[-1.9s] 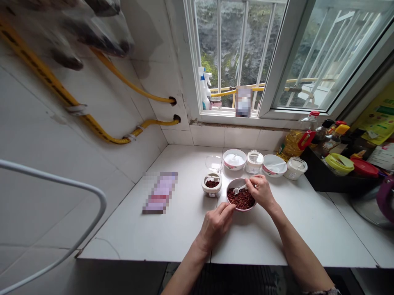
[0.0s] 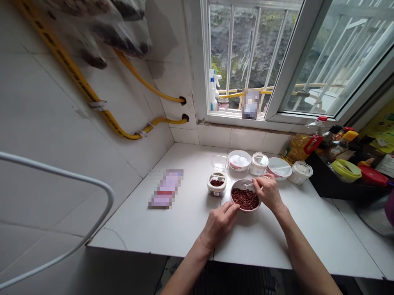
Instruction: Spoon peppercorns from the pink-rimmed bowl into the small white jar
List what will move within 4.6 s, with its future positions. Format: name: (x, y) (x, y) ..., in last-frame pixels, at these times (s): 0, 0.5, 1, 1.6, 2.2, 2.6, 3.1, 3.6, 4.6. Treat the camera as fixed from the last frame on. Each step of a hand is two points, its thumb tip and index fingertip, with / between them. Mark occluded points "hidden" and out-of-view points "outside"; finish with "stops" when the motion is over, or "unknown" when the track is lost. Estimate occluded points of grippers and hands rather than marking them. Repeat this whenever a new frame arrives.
small white plastic spoon: (248, 184) (244, 187) (243, 188) (244, 188) (244, 188) (245, 182) (241, 179) (245, 189) (242, 190)
right hand: (252, 178)/(256, 190) (251, 178)/(256, 192) (250, 179)/(255, 193) (253, 178)/(258, 193) (252, 178)/(257, 193) (247, 171)/(246, 184) (249, 173)/(253, 185) (250, 180)/(258, 192) (249, 179)/(254, 194)

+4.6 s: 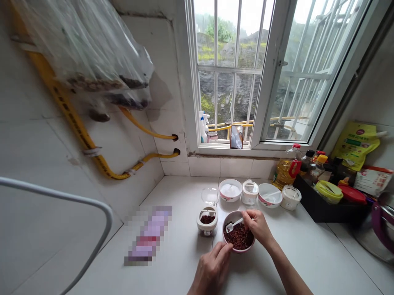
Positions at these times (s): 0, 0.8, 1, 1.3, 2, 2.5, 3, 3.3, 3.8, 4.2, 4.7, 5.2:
small white plastic spoon: (235, 224) (238, 217) (239, 217) (236, 212) (231, 211) (235, 224) (234, 226) (237, 226) (237, 226) (236, 224) (215, 212) (243, 223)
right hand: (240, 210)/(247, 227) (246, 205)/(251, 222) (246, 205)/(251, 222) (245, 202)/(248, 219) (238, 203)/(244, 216) (240, 212)/(249, 226) (238, 214)/(248, 229) (242, 212)/(252, 228) (242, 212)/(252, 229) (243, 210)/(250, 227) (223, 207)/(228, 220) (242, 209)/(255, 222)

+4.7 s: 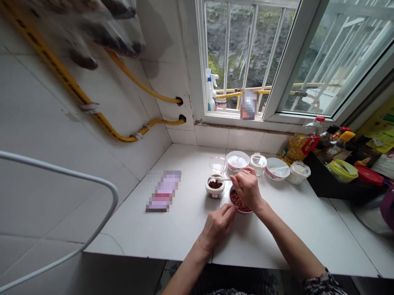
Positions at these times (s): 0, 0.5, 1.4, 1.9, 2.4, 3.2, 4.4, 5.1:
small white plastic spoon: (223, 179) (249, 191) (244, 194) (245, 193) (242, 193) (242, 193) (238, 181) (246, 184)
right hand: (231, 176)/(235, 188) (250, 179)/(262, 192) (248, 180)/(256, 194) (251, 178)/(256, 193) (247, 179)/(254, 193) (248, 179)/(254, 195) (249, 170)/(248, 185) (249, 177)/(255, 187)

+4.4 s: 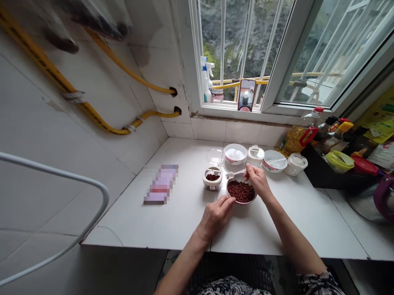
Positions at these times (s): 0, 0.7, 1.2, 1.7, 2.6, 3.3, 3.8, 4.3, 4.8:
small white plastic spoon: (236, 173) (244, 175) (242, 184) (241, 183) (241, 179) (241, 186) (242, 181) (229, 165) (237, 171)
right hand: (247, 162)/(245, 177) (247, 168)/(253, 179) (249, 173)/(257, 185) (249, 172)/(254, 186) (244, 169)/(253, 180) (248, 173)/(256, 186) (250, 171)/(254, 185) (238, 157)/(241, 172) (245, 163)/(248, 175)

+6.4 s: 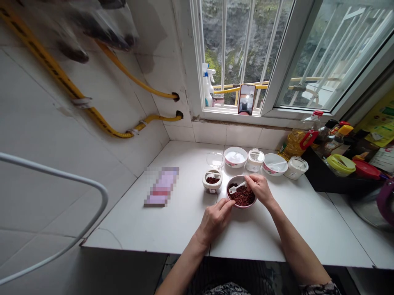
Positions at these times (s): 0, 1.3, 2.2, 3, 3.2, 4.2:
small white plastic spoon: (237, 187) (240, 182) (239, 184) (237, 185) (238, 185) (226, 171)
right hand: (244, 175)/(250, 189) (244, 173)/(250, 184) (247, 174)/(252, 188) (245, 175)/(250, 189) (245, 175)/(251, 188) (237, 166)/(238, 178)

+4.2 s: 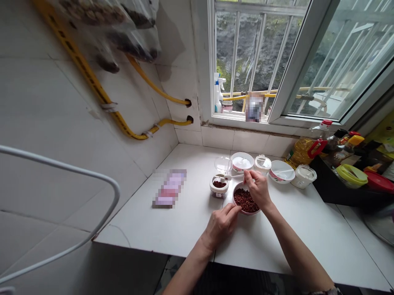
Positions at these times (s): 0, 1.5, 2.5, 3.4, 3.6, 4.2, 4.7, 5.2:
small white plastic spoon: (233, 176) (243, 194) (236, 175) (244, 191) (246, 192) (246, 194) (249, 190) (249, 191)
right hand: (245, 171)/(246, 184) (250, 183)/(256, 197) (245, 169)/(246, 184) (248, 183)/(253, 195) (254, 182)/(259, 196) (254, 182)/(260, 196) (258, 180)/(261, 195) (258, 181)/(262, 195)

